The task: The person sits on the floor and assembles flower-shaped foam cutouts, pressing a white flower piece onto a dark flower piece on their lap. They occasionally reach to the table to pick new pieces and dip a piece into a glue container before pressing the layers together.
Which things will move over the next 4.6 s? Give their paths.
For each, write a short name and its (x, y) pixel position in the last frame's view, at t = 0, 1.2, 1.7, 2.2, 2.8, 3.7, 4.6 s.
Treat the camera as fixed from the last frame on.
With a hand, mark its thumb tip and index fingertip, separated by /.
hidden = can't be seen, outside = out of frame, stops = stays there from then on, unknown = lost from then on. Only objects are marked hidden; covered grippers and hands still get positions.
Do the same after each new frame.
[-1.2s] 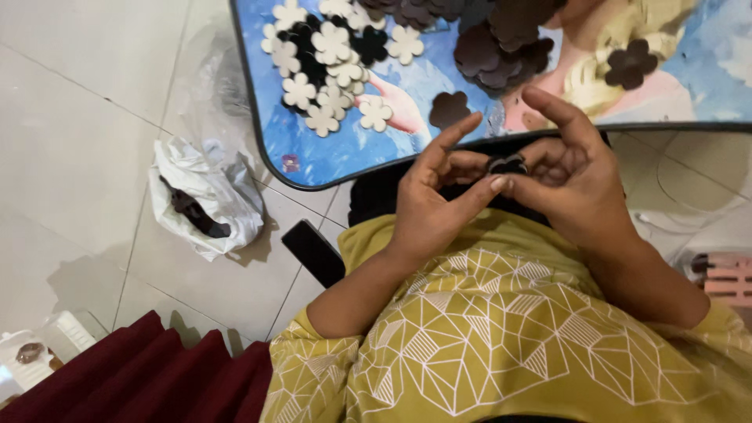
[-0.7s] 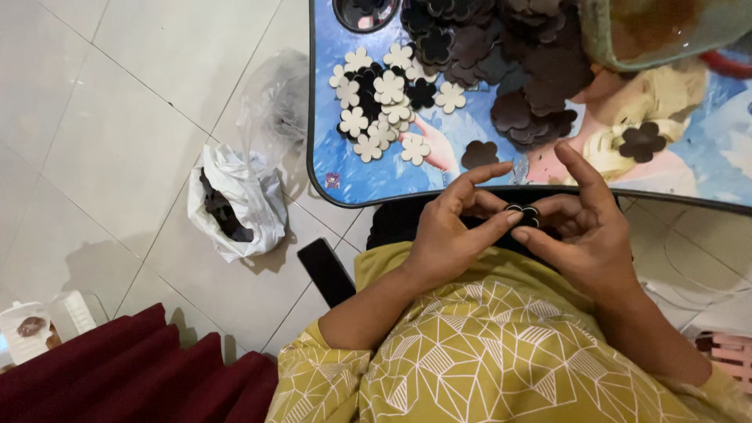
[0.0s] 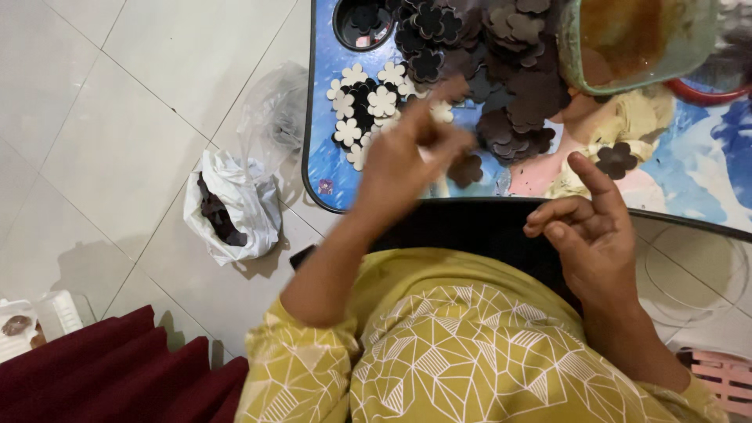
flower cutout, white on one side and black on the other: (441, 113) (438, 108) (517, 196) (522, 212) (513, 213) (535, 231) (536, 231)
left hand: (464, 149)/(453, 93) (445, 115)/(428, 83) (506, 196)/(514, 168) (506, 216)/(502, 154) (498, 216)/(489, 151) (504, 205)/(505, 175) (485, 210)/(480, 204)
right hand: (549, 226)/(574, 161) (544, 218)/(558, 180) (561, 228)/(547, 209) (543, 229)/(531, 212) (545, 224)/(539, 215) (556, 234)/(596, 194) (560, 227)/(584, 182)

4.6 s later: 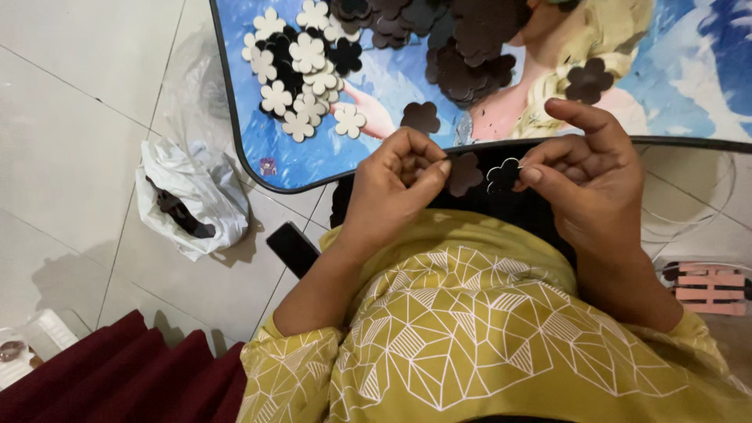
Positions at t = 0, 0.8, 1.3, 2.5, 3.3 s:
flower cutout, white on one side and black on the other: (506, 177) (478, 196) (479, 193) (475, 189) (476, 186)
dark brown flower cutout: (463, 174) (470, 193) (470, 192) hidden hidden
left hand: (447, 164)/(441, 157) (463, 184)/(478, 153) (462, 182)/(475, 147) (463, 189)/(457, 138) (466, 187)/(458, 131)
right hand: (530, 169)/(553, 113) (499, 189)/(514, 121) (499, 184)/(516, 117) (506, 181)/(520, 117) (495, 181)/(510, 117)

